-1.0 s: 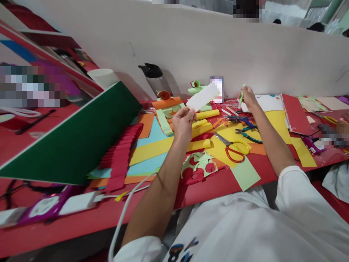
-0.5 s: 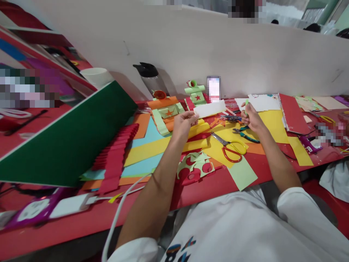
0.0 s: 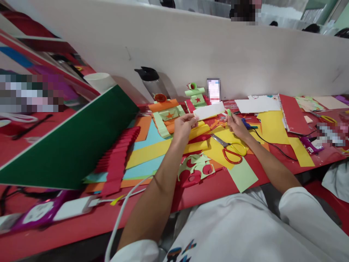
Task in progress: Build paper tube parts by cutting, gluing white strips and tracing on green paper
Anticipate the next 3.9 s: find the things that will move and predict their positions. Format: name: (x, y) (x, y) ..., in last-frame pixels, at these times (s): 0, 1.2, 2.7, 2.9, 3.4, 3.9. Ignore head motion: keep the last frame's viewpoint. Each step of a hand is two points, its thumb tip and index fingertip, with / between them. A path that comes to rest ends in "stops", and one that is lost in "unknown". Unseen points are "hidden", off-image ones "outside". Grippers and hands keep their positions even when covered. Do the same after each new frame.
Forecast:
white paper strip: (209, 111) (220, 118) (222, 126) (222, 125) (222, 125) (227, 121)
light green pen: (230, 114) (242, 105) (232, 121) (231, 121) (231, 121) (248, 110)
left hand: (200, 118)/(196, 118) (212, 123)/(208, 123) (224, 129)/(219, 130) (224, 129)/(219, 130) (224, 129)/(220, 130) (219, 125)/(216, 126)
right hand: (227, 115)/(226, 121) (236, 109)/(233, 115) (224, 123)/(224, 123) (224, 123)/(224, 123) (224, 124)/(224, 123) (240, 108)/(236, 107)

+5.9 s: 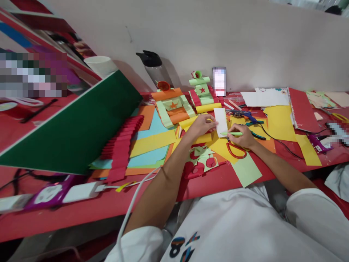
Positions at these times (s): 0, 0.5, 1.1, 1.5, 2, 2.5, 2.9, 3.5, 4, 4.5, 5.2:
light green pen: (233, 134) (232, 134) (232, 132) (232, 130) (232, 130) (232, 130) (232, 126) (232, 125) (233, 125) (234, 122) (236, 119)
right hand: (228, 136)/(230, 135) (227, 136)/(229, 135) (227, 133)/(228, 132) (227, 132)/(228, 131) (227, 131)/(228, 131) (227, 129)/(229, 129) (229, 127)/(229, 127) (230, 127)/(228, 125) (230, 126)/(229, 125) (231, 124)/(229, 122) (233, 121)/(232, 120)

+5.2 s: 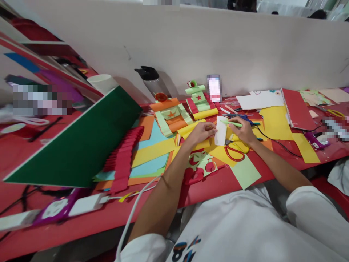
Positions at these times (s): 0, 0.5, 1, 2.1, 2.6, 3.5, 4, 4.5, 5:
white paper strip: (221, 130) (221, 132) (221, 132) (222, 132) (217, 124) (217, 133) stops
light green pen: (232, 123) (233, 126) (234, 121) (233, 127) (239, 117) (233, 115) (233, 116) (238, 117) (236, 121)
left hand: (221, 132)/(216, 131) (221, 133)/(217, 132) (221, 133)/(217, 132) (222, 133)/(217, 132) (217, 126)/(213, 125) (215, 129)/(212, 128) (226, 129)/(224, 130) (221, 124)/(222, 123) (220, 127)/(220, 126)
right hand: (230, 125)/(228, 124) (230, 125)/(229, 124) (231, 122)/(230, 121) (229, 127)/(229, 126) (235, 121)/(231, 119) (229, 131)/(231, 129) (224, 129)/(231, 128) (232, 119)/(230, 117) (233, 118)/(231, 120)

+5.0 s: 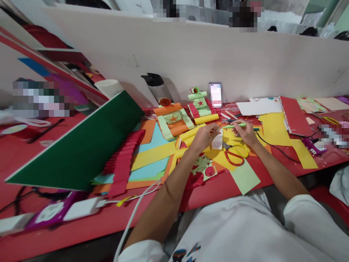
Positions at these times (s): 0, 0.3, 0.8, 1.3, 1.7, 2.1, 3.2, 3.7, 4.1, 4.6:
white paper strip: (218, 139) (217, 140) (218, 140) (218, 141) (218, 139) (218, 138) (217, 137) (216, 133) (211, 121) (198, 113)
red and yellow handled scissors: (231, 152) (231, 152) (231, 152) (231, 152) (231, 152) (231, 152) (231, 152) (231, 152) (230, 150) (233, 140)
left hand: (220, 132)/(220, 131) (222, 132)/(222, 131) (221, 131)/(223, 132) (223, 132)/(223, 128) (211, 134)/(211, 134) (212, 135)/(212, 135) (214, 135)/(211, 130) (213, 132)/(209, 124) (208, 123)/(202, 121) (198, 115)/(190, 117)
right hand: (233, 124)/(231, 125) (231, 127)/(229, 128) (229, 132)/(230, 132) (224, 135)/(218, 130) (227, 134)/(222, 131) (231, 133)/(222, 126) (223, 143)/(218, 141) (226, 142)/(222, 137) (230, 158)/(230, 147) (231, 144)/(230, 139)

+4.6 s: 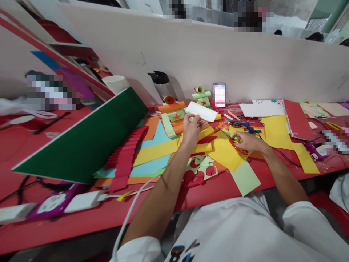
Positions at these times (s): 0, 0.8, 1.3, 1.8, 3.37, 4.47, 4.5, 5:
white paper strip: (201, 112) (207, 112) (209, 112) stops
left hand: (201, 114)/(193, 116) (208, 116)/(200, 117) (210, 116)/(203, 118) stops
right hand: (233, 145)/(232, 140) (228, 141)/(227, 136) stops

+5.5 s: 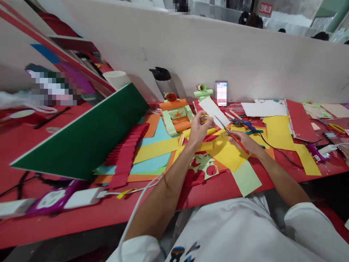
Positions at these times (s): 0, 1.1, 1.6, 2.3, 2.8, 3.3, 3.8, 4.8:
white paper strip: (214, 113) (217, 116) (216, 116) (215, 115) (216, 118) (216, 118) (218, 120) (219, 120)
left hand: (215, 117)/(208, 117) (218, 120)/(211, 119) (212, 115)/(206, 119) (211, 113)/(205, 118) (214, 115)/(208, 121) (215, 115)/(209, 121) (218, 116)/(212, 123) (219, 118)/(213, 124)
right hand: (225, 139)/(224, 137) (225, 138)/(226, 140) (225, 138)/(229, 140) (226, 140)/(230, 130) (225, 141)/(224, 130) (223, 140)/(222, 129) unknown

